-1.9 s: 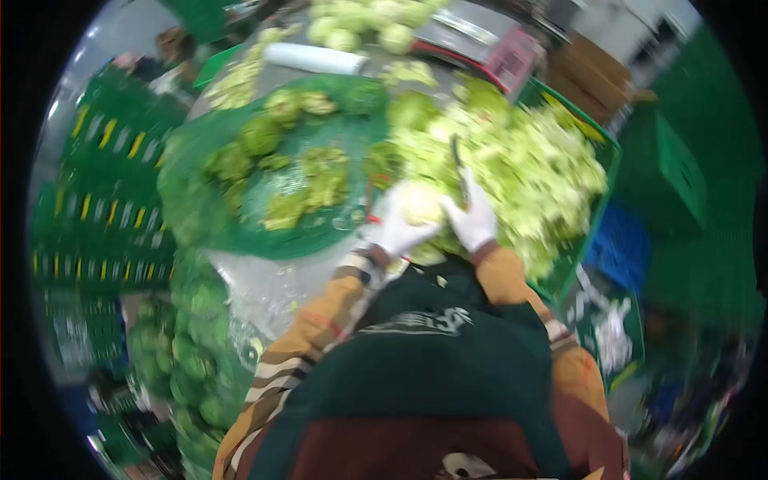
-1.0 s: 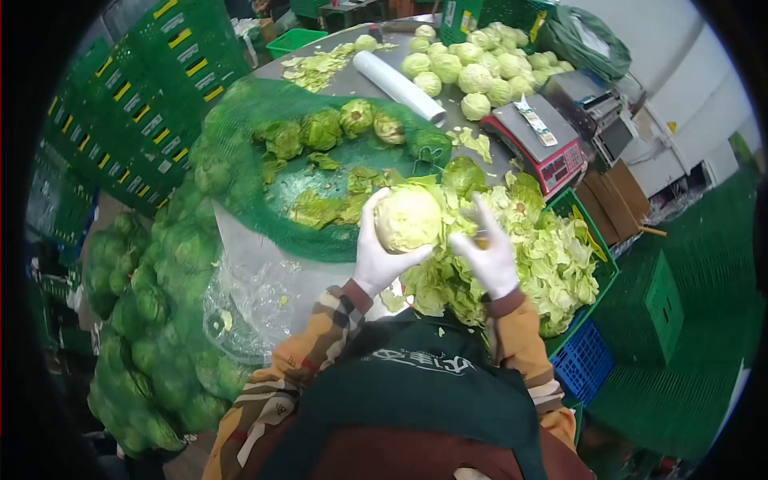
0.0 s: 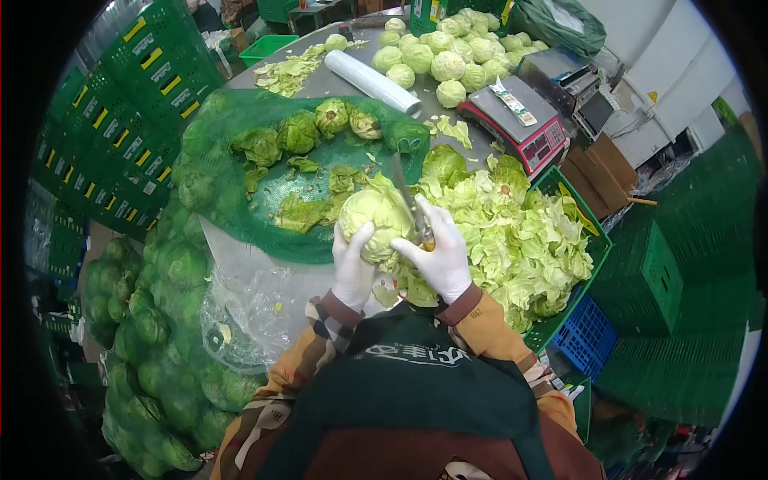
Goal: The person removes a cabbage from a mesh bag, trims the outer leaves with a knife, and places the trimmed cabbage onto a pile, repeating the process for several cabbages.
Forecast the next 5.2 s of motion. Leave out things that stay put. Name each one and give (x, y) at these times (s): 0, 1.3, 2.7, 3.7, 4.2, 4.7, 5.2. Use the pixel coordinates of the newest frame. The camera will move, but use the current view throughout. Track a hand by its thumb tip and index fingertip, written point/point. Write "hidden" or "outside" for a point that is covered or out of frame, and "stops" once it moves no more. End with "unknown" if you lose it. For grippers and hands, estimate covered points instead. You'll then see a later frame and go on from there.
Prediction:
pale green cabbage: (376, 224) (401, 250) (420, 246) (426, 261) hidden hidden hidden
knife with yellow handle: (412, 206) (450, 229) (463, 216) (485, 247) (576, 331) (589, 467) outside
left hand: (367, 225)/(360, 205) (395, 264)/(378, 220) (414, 258)/(410, 216) (405, 245)/(428, 244) (411, 243)/(418, 237) (454, 257)/(460, 254) (475, 289)/(481, 285)
right hand: (401, 242)/(422, 203) (450, 239)/(449, 229) (443, 255)/(451, 234) (470, 271)/(465, 258) (587, 324)/(586, 319) (605, 460)/(603, 464) outside

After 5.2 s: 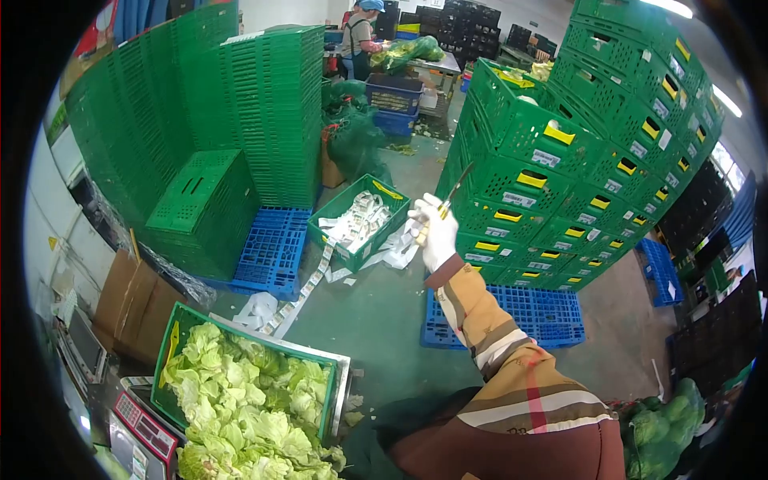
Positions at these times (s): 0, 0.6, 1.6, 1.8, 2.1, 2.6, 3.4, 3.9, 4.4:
knife with yellow handle: (446, 204) (463, 194) (396, 215) (400, 212) (397, 213) (384, 224) (379, 222) (367, 219) (318, 227)
left hand: (306, 471)/(298, 462) outside outside outside outside outside outside outside outside
right hand: (423, 205)/(426, 197) (448, 179)/(438, 180) (381, 195)/(383, 204) (382, 190)/(386, 207) (378, 191)/(386, 214) (365, 200)/(370, 211) (361, 201)/(368, 216) (351, 197)/(357, 220) (277, 254)/(271, 256)

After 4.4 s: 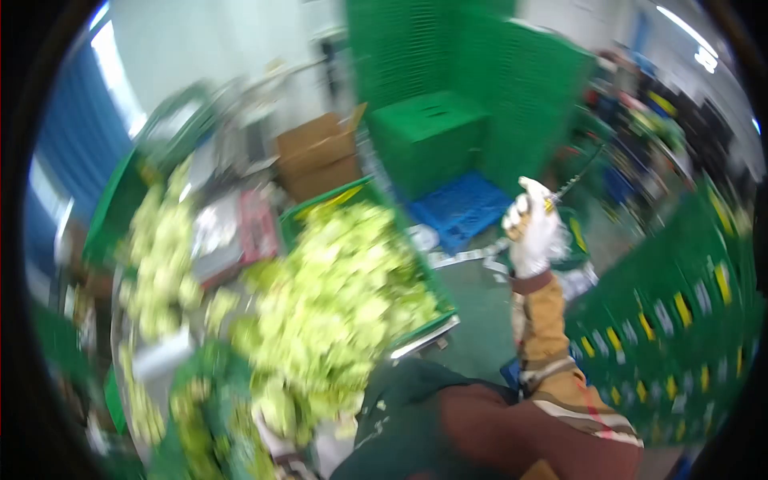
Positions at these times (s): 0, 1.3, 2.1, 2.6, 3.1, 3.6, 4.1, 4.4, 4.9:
pale green cabbage: (277, 408) (262, 440) (246, 431) (144, 302) (142, 305) hidden hidden hidden hidden
knife with yellow handle: (562, 192) (250, 393) (240, 361) (275, 336) (278, 333) (274, 329) (273, 326) (276, 321) (300, 328)
leafy green cabbage: hidden (202, 470) (202, 470) (202, 470) (202, 470) (202, 470) (204, 463) (219, 460) (283, 369)
left hand: (256, 405)/(274, 388) (252, 457)/(255, 426) (223, 445)/(230, 410) (137, 304)/(143, 296) (194, 379)/(180, 378) outside (192, 459)/(201, 479) (212, 463)/(222, 475) (296, 373)/(265, 381)
right hand: (525, 188)/(519, 186) (248, 403)/(240, 397) (250, 383)/(248, 377) (281, 349)/(284, 345) (283, 346)/(284, 343) (282, 343)/(282, 334) (289, 341)/(279, 327) (289, 335)/(286, 323) (301, 335)/(299, 327)

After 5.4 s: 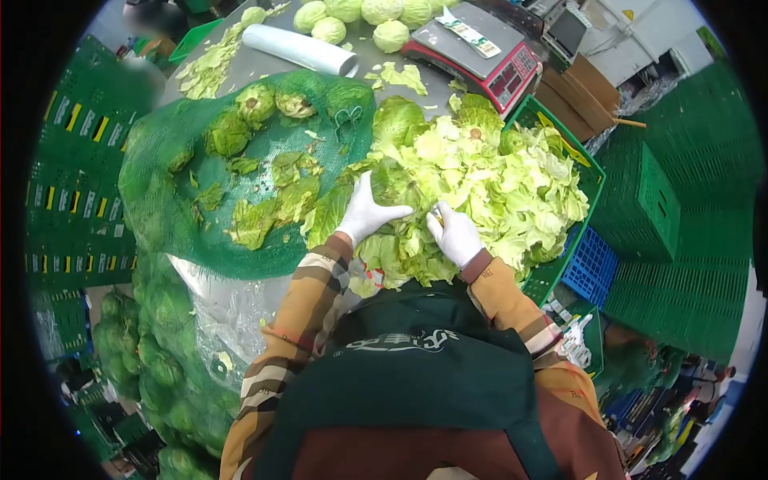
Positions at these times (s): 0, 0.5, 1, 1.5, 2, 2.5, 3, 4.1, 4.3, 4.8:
knife with yellow handle: (428, 204) (417, 195) (377, 204) (411, 191) (426, 206) (421, 202) (419, 202) (426, 209) (449, 209) (415, 211)
leafy green cabbage: (394, 188) (390, 186) (359, 218) (386, 212) (400, 212) (394, 211) (395, 215) (424, 213) (424, 213) (411, 218)
left hand: (409, 212)/(374, 169) (406, 215)/(379, 176) (349, 227)/(347, 228) (384, 229)/(364, 197) (415, 211)/(382, 200) (405, 209)/(375, 206) (408, 214)/(375, 210) (445, 236)/(414, 196) (443, 238)/(413, 199) (433, 239)/(397, 205)
right hand: (429, 217)/(437, 214) (418, 210)/(426, 210) (384, 229)/(390, 213) (416, 218)/(417, 207) (420, 220)/(438, 198) (417, 213)/(428, 190) (421, 212)/(431, 195) (437, 228)/(452, 198) (447, 211)/(448, 192) (431, 224)/(442, 189)

